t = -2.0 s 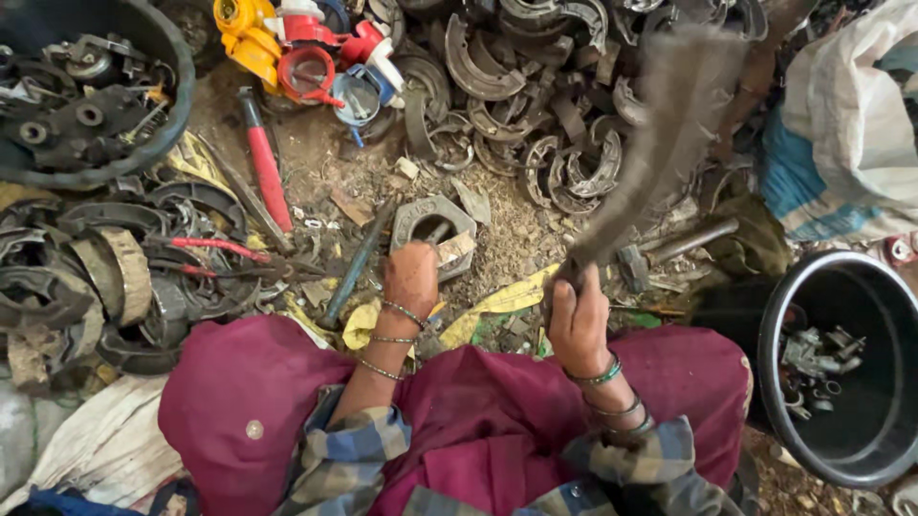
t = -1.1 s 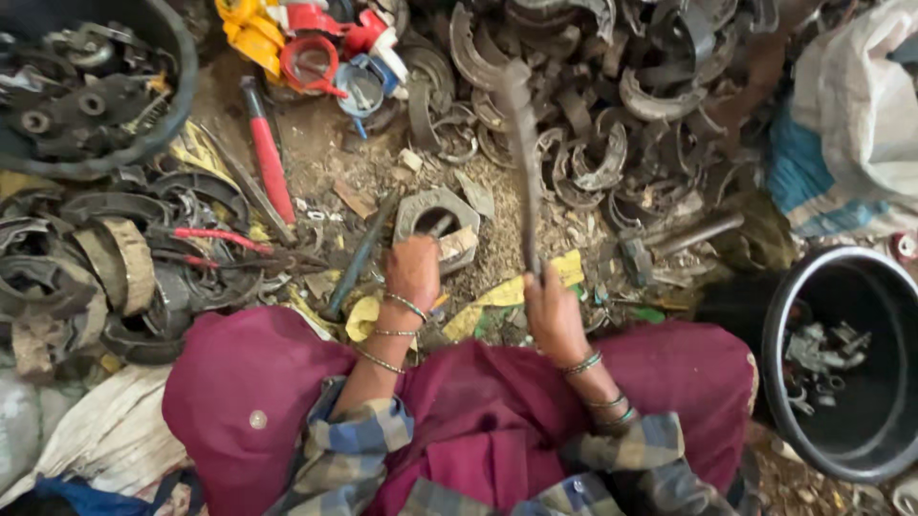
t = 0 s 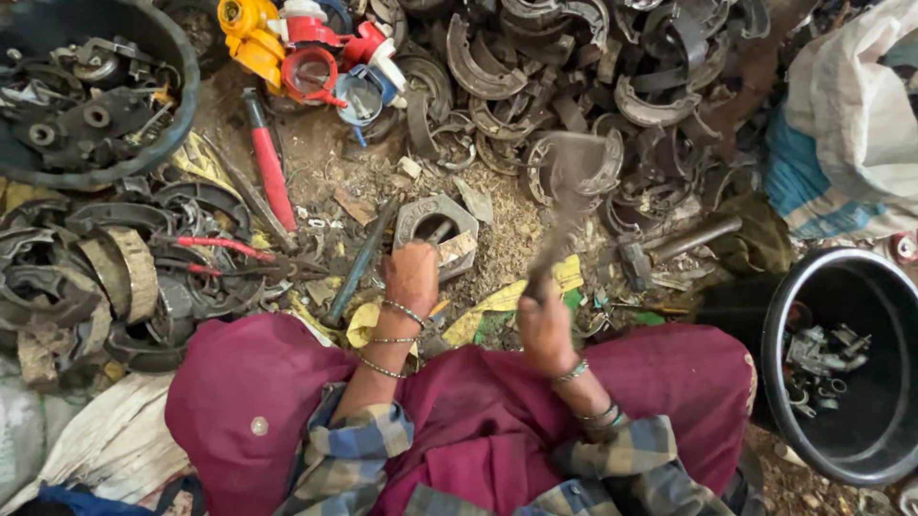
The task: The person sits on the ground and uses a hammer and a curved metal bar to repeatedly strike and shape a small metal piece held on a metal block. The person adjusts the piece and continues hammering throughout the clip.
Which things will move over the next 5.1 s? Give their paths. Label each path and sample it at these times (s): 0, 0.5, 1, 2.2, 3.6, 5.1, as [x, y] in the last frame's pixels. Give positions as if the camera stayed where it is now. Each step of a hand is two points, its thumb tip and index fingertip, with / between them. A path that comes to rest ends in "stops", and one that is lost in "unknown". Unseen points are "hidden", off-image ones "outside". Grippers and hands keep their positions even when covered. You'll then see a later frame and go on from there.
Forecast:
curved metal blade bar: [562, 222] [485, 232] [487, 233] [623, 192] [508, 215] [522, 228]
left hand: [424, 260]/[426, 265] [443, 275]/[413, 264] [435, 220]/[427, 263] [437, 219]/[423, 253] [442, 219]/[426, 254] [476, 230]/[463, 196]
right hand: [523, 295]/[531, 280] [501, 306]/[512, 303] [498, 303]/[505, 307] [544, 303]/[548, 292] [512, 291]/[522, 291] [618, 227]/[633, 209]

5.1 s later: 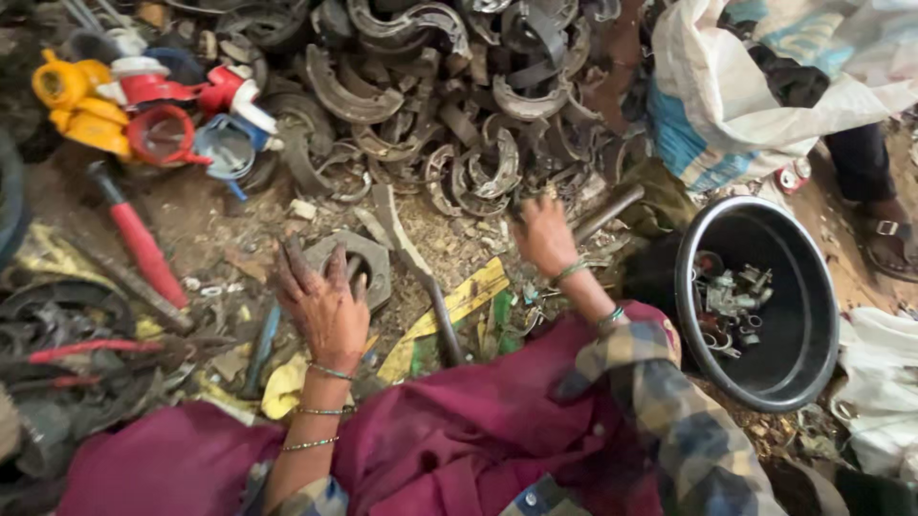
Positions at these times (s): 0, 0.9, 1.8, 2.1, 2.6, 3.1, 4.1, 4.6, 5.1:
grey curved brake shoe: hidden hidden hidden hidden [514, 171] [456, 256] [472, 225] [501, 188] [497, 185]
left hand: [364, 274]/[340, 244] [368, 279]/[344, 246] [370, 283]/[345, 252] [369, 282]/[346, 255] [368, 284]/[347, 254] [428, 297]/[400, 241] [417, 307]/[406, 269] [401, 302]/[402, 265] [398, 302]/[398, 266]
right hand: [517, 230]/[527, 209] [515, 186]/[537, 149] [518, 175]/[529, 148] [480, 203]/[505, 158] [521, 174]/[523, 163] [492, 214]/[474, 220] [483, 220]/[486, 200] [471, 227]/[475, 195] [528, 189]/[516, 190]

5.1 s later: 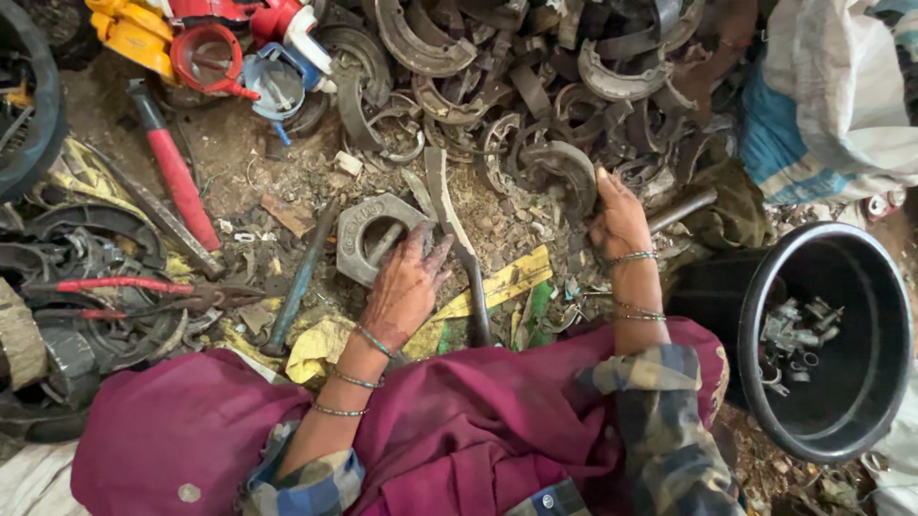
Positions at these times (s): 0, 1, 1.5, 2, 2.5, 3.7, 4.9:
steel-headed hammer with brown handle: [657, 221] [657, 221] [643, 244] [632, 228] [606, 220] [526, 211] [488, 237]
grey curved brake shoe: [569, 162] [409, 230] [420, 231] [420, 225] stops
left hand: [447, 272]/[454, 234] [402, 269]/[407, 249] [418, 278]/[399, 228] [428, 284]/[406, 246] [405, 270]/[404, 267] [405, 274]/[407, 275] [416, 282]/[409, 275]
right hand: [604, 172]/[589, 171] [675, 194]/[668, 182] [673, 225]/[675, 213] [646, 243]/[654, 212] [628, 248]/[652, 233] [526, 284]/[529, 279] [482, 287]/[498, 273]

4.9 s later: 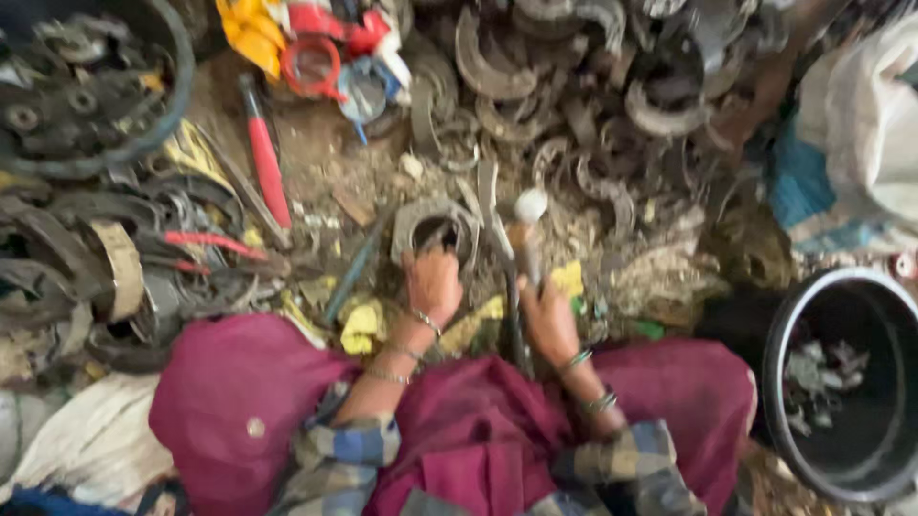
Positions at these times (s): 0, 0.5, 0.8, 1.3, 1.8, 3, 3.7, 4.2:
steel-headed hammer with brown handle: [529, 236] [502, 247] [675, 219] [548, 221] [512, 246] [512, 255] [514, 250] [611, 252]
left hand: [457, 275]/[451, 268] [470, 272]/[454, 269] [471, 268]/[455, 252] [469, 268]/[454, 247] [455, 271]/[453, 258] [456, 269]/[454, 268] [466, 266]/[459, 245] [461, 266]/[458, 249]
right hand: [520, 281]/[535, 272] [505, 289]/[530, 266] [619, 273]/[620, 254] [540, 273]/[549, 271] [508, 285]/[522, 274] [511, 297]/[529, 286] [507, 287]/[523, 285] [550, 277]/[557, 275]

